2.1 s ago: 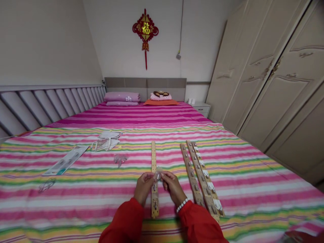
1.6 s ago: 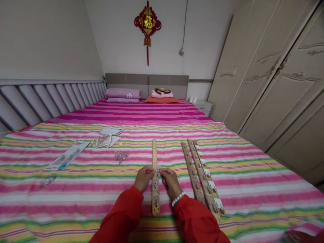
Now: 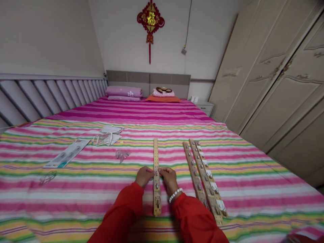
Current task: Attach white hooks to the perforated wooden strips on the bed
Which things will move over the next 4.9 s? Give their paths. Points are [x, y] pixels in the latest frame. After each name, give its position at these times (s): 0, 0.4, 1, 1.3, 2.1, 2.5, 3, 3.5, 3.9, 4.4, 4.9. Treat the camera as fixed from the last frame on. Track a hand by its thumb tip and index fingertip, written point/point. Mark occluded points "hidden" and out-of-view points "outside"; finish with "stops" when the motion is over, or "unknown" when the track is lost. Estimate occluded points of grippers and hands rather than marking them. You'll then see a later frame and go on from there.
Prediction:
clear adhesive hook: hidden hidden hidden hidden [119, 157] [136, 159] [161, 166] [161, 163] [162, 161] stops
left hand: [157, 172]/[152, 173] [158, 166]/[152, 170] [159, 166]/[152, 171] [157, 167]/[151, 171] [121, 161]/[119, 162] [137, 161]/[134, 162] [159, 166]/[157, 164] [160, 163]/[156, 164] [159, 163]/[156, 163] [160, 162]/[158, 163] [157, 157]/[156, 157]
right hand: [159, 169]/[159, 170] [159, 169]/[160, 170] [156, 165]/[162, 171] [156, 165]/[163, 171] [162, 163]/[163, 172] [163, 162]/[162, 170] [168, 160]/[162, 168] [167, 163]/[164, 166] [168, 162]/[164, 164] [165, 164]/[163, 162] [163, 159]/[164, 162]

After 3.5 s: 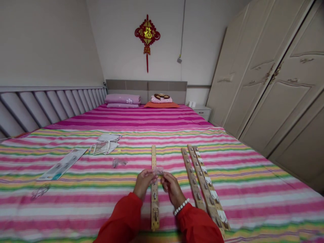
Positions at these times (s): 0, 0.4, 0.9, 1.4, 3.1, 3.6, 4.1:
left hand: [158, 172]/[153, 172] [157, 171]/[154, 171] [158, 171]/[156, 172] [154, 166]/[154, 165] [154, 171]/[152, 167] [154, 173]/[155, 166] [154, 170]/[153, 163]
right hand: [164, 172]/[162, 175] [166, 170]/[162, 173] [163, 173]/[161, 171] [161, 167]/[162, 170] [155, 166]/[157, 164] [154, 165]/[158, 167] [159, 160]/[161, 170]

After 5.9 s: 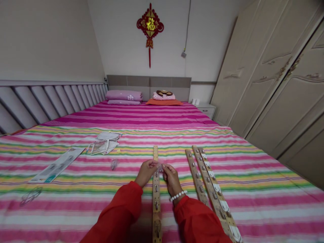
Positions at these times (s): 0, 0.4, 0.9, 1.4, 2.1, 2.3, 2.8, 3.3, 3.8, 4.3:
perforated wooden strip: [156, 192] [156, 192] [156, 192] [156, 192] [156, 192] [156, 192] [156, 192] [156, 195] [156, 202] [156, 198]
clear adhesive hook: [159, 167] [156, 162] [155, 162] [155, 163] [155, 163] [155, 162] [154, 173] stops
left hand: [159, 166]/[158, 164] [156, 160]/[154, 159] [155, 161]/[154, 160] [155, 162]/[155, 161] [156, 164]/[157, 161] [156, 164]/[158, 160] [155, 164]/[154, 158] [157, 167]/[158, 169] [156, 176]/[156, 178] [115, 167]/[112, 168]
right hand: [163, 165]/[162, 166] [159, 162]/[158, 161] [158, 163]/[158, 161] [158, 163]/[158, 161] [157, 163]/[155, 159] [157, 163]/[154, 158] [159, 160]/[157, 160] [159, 162]/[160, 172] [160, 170]/[161, 180] [163, 171]/[161, 174]

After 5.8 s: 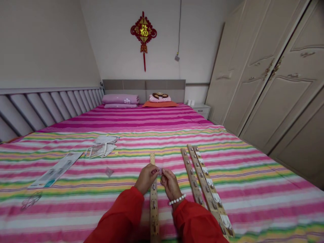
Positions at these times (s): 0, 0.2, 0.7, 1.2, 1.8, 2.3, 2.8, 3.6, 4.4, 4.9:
clear adhesive hook: [159, 171] [158, 171] [159, 169] [155, 164] [152, 162] [152, 162] [153, 163] stops
left hand: [160, 171]/[160, 173] [157, 169]/[156, 167] [161, 169]/[158, 170] [155, 163]/[155, 163] [152, 161]/[150, 161] [152, 162]/[150, 163] [152, 163]/[150, 164] [153, 164]/[157, 161] [142, 168]/[142, 165] [114, 170]/[109, 173]
right hand: [163, 169]/[162, 171] [163, 171]/[165, 174] [162, 171]/[165, 174] [159, 162]/[160, 162] [154, 162]/[155, 162] [154, 162]/[154, 162] [154, 164]/[155, 161] [154, 164]/[150, 159] [156, 164]/[157, 160] [159, 166]/[159, 165]

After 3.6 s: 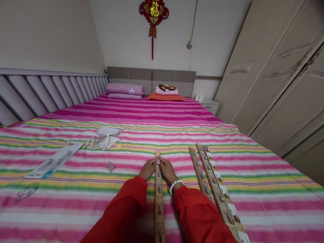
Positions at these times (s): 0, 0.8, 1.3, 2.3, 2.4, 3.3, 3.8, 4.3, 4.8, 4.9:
clear adhesive hook: [111, 167] [111, 167] [108, 169] [152, 160] [153, 160] [159, 152] stops
left hand: [159, 162]/[162, 158] [147, 166]/[146, 162] [116, 166]/[110, 169] [151, 165]/[147, 164] [152, 165]/[149, 164] [157, 151]/[156, 150] [157, 152]/[155, 152] [157, 152]/[155, 153] stops
right hand: [159, 162]/[155, 156] [162, 163]/[163, 158] [166, 166]/[166, 164] [168, 162]/[166, 167] [168, 163]/[166, 166] [162, 151]/[162, 154] [160, 152]/[160, 152] stops

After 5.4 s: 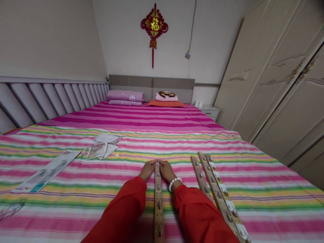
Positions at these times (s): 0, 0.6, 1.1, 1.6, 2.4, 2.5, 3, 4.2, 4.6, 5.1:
perforated wooden strip: [158, 200] [158, 200] [158, 200] [158, 200] [157, 209] [157, 209] [180, 205] outside stops
left hand: [158, 165]/[161, 162] [157, 165]/[159, 161] [152, 169]/[153, 165] [150, 195]/[149, 189] [161, 232]/[161, 220] [162, 231]/[162, 221] [191, 222]/[189, 211] outside/[149, 240] outside/[87, 222] outside/[125, 217]
right hand: [158, 163]/[155, 162] [159, 162]/[157, 160] [163, 165]/[163, 166] [179, 232]/[176, 225] outside outside outside unknown

